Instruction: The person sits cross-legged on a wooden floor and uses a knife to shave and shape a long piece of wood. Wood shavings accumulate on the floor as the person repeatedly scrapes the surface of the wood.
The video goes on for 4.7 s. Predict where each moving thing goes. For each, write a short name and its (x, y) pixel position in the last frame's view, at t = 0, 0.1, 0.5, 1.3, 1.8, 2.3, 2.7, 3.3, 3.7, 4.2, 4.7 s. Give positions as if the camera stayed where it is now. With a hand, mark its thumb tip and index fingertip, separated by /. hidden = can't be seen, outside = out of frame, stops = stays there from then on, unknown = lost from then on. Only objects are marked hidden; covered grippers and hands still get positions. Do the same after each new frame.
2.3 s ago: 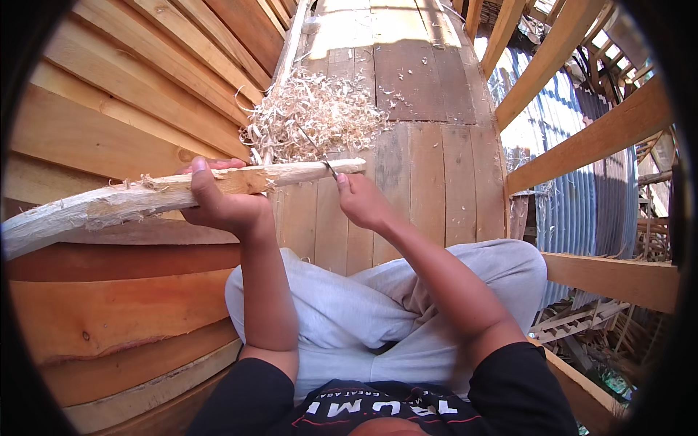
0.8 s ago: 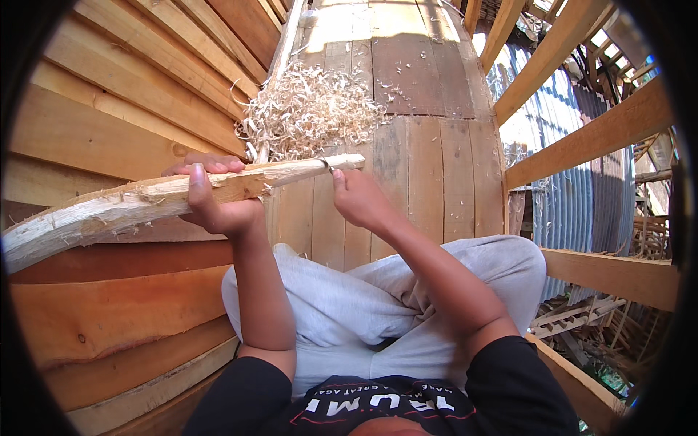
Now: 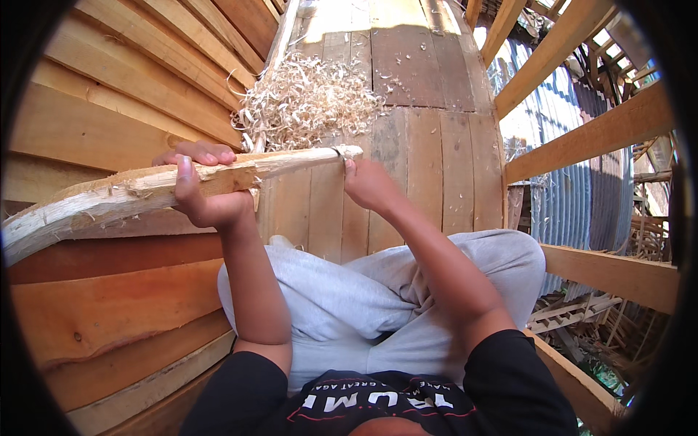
thin-bladed knife: (339, 154) (308, 157) (314, 157) (319, 155) (308, 156) (344, 151) (305, 159) (345, 151) (350, 151) (350, 152) (311, 156)
right hand: (346, 160)/(352, 178) (330, 159)/(339, 180) (332, 161)/(338, 179) (334, 168)/(340, 184) (333, 162)/(340, 176) (348, 161)/(353, 176) (337, 161)/(343, 179) (355, 159)/(361, 179) (357, 157)/(361, 176) (358, 161)/(361, 179) (321, 162)/(330, 182)

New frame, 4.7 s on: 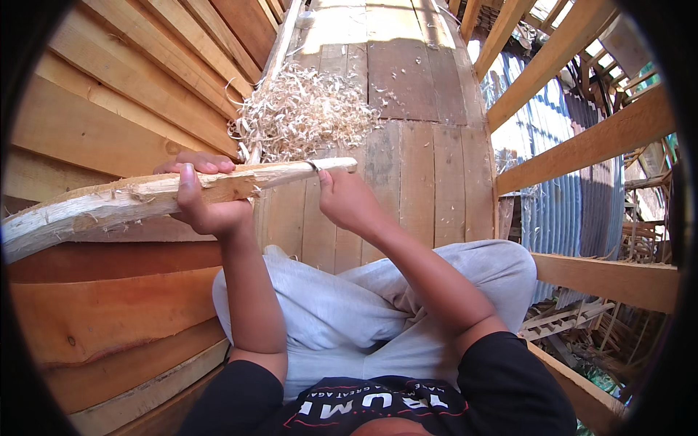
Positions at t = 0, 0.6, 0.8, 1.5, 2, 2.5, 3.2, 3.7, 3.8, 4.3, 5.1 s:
long pale piece of wood: (167, 194) (174, 191) (172, 189) (174, 180) (158, 185) (149, 181) (164, 114) (179, 98) (186, 92) (188, 84) (196, 63)
thin-bladed knife: (313, 166) (333, 152) (321, 165) (360, 161) (315, 166) (307, 162) (294, 144) (339, 153) (351, 154) (338, 151) (346, 152)
left hand: (185, 168)/(184, 163) (187, 163)/(191, 164) (185, 165)/(190, 161) (192, 159)/(189, 151) (171, 167)/(176, 159) (170, 160)/(184, 162) (194, 97)/(200, 105) (212, 87)/(214, 95) (220, 79)/(218, 86) (221, 72)/(224, 83) (231, 53)/(228, 61)
right hand: (323, 172)/(330, 192) (344, 165)/(350, 189) (331, 168)/(340, 190) (367, 170)/(371, 187) (328, 174)/(335, 191) (325, 174)/(332, 187) (309, 155)/(314, 177) (345, 162)/(347, 174) (356, 161)/(355, 174) (346, 160)/(347, 176) (352, 161)/(349, 178)

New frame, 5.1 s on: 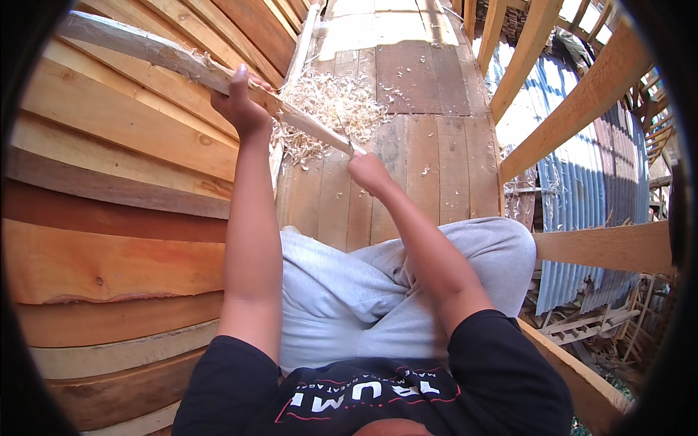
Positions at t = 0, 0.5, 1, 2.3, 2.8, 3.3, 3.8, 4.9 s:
long pale piece of wood: (216, 77) (203, 96) (210, 87) (218, 85) (207, 97) (214, 88) (219, 86) (207, 107)
thin-bladed knife: (351, 145) (322, 138) (337, 137) (357, 143) (327, 136) (343, 137) (346, 144) (339, 144)
left hand: (240, 68)/(240, 74) (223, 84)/(227, 91) (231, 78)/(228, 78) (240, 69)/(224, 70) (228, 80)/(211, 82) (236, 73)/(226, 73) (241, 71)/(224, 68) (228, 92)/(223, 94)
right hand: (356, 153)/(355, 168) (331, 148)/(333, 163) (340, 149)/(343, 164) (359, 150)/(358, 164) (334, 146)/(333, 163) (350, 151)/(351, 164) (351, 154)/(351, 163) (346, 153)/(348, 169)

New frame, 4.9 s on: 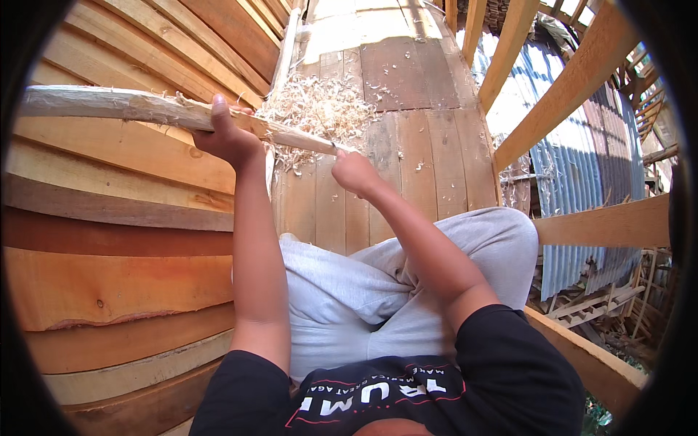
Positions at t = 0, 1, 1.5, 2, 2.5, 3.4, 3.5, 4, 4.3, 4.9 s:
long pale piece of wood: (196, 114) (191, 151) (184, 157) (190, 150) (191, 151) (193, 150) (193, 151) (197, 152) (195, 149) (206, 146)
thin-bladed knife: (333, 144) (343, 152) (319, 153) (358, 151) (352, 151) (351, 152) (351, 155) (351, 158) (345, 154) (351, 151)
left hand: (218, 98)/(212, 100) (200, 140)/(205, 134) (193, 142)/(199, 140) (199, 136)/(206, 134) (202, 136)/(206, 134) (203, 139)/(207, 132) (202, 140)/(206, 133) (211, 135)/(207, 132) (210, 135)/(207, 129) (226, 134)/(216, 126)
right hand: (341, 153)/(344, 169) (349, 159)/(357, 176) (332, 160)/(341, 179) (362, 157)/(369, 174) (359, 158)/(367, 172) (359, 162)/(370, 181) (358, 163)/(372, 183) (361, 158)/(375, 173) (357, 165)/(367, 177) (356, 166)/(365, 173)

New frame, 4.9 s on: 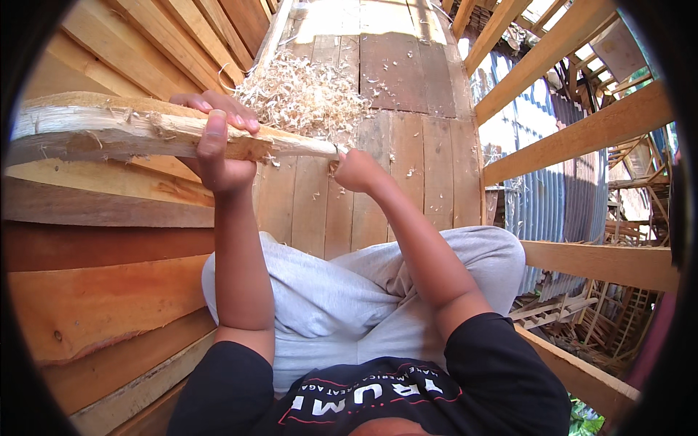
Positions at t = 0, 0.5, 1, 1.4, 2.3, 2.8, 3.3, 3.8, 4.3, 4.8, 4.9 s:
long pale piece of wood: (185, 132) (169, 138) (169, 132) (169, 137) (182, 137) (183, 147) (162, 146) (182, 137) (166, 138) (165, 145) (168, 143)
left hand: (215, 119)/(202, 106) (200, 127)/(190, 110) (195, 119)/(186, 108) (203, 119)/(192, 108) (210, 128)/(198, 114) (211, 135)/(199, 116) (181, 126)/(179, 115) (210, 119)/(198, 107) (192, 124)/(189, 112) stops

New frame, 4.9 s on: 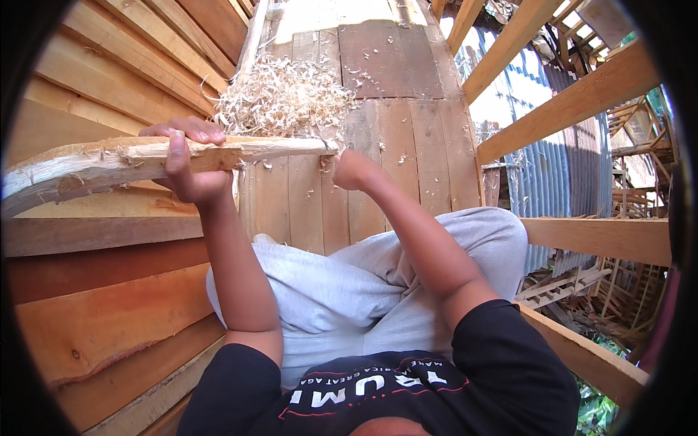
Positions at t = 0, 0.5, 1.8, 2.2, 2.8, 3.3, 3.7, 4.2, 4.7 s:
long pale piece of wood: (156, 158) (161, 150) (164, 150) (166, 149) (164, 152) (166, 154) (161, 154) (115, 221) (109, 224)
thin-bladed knife: (326, 145) (332, 142) (339, 144) (340, 146) (341, 156) (347, 159) (348, 159) (360, 140) (369, 140)
left hand: (176, 138)/(172, 127) (182, 132)/(174, 123) (184, 132)/(177, 124) (184, 133)/(181, 124) (189, 130)/(181, 125) (197, 131)/(186, 127) (192, 135)/(180, 133) (129, 194)/(118, 185) (120, 202)/(112, 193)
right hand: (337, 162)/(344, 166) (336, 154)/(345, 162) (343, 156)/(354, 165) (344, 158)/(354, 167) (346, 165)/(357, 173) (350, 168)/(362, 175) (351, 164)/(363, 180) (375, 150)/(377, 151) (388, 150)/(389, 140)

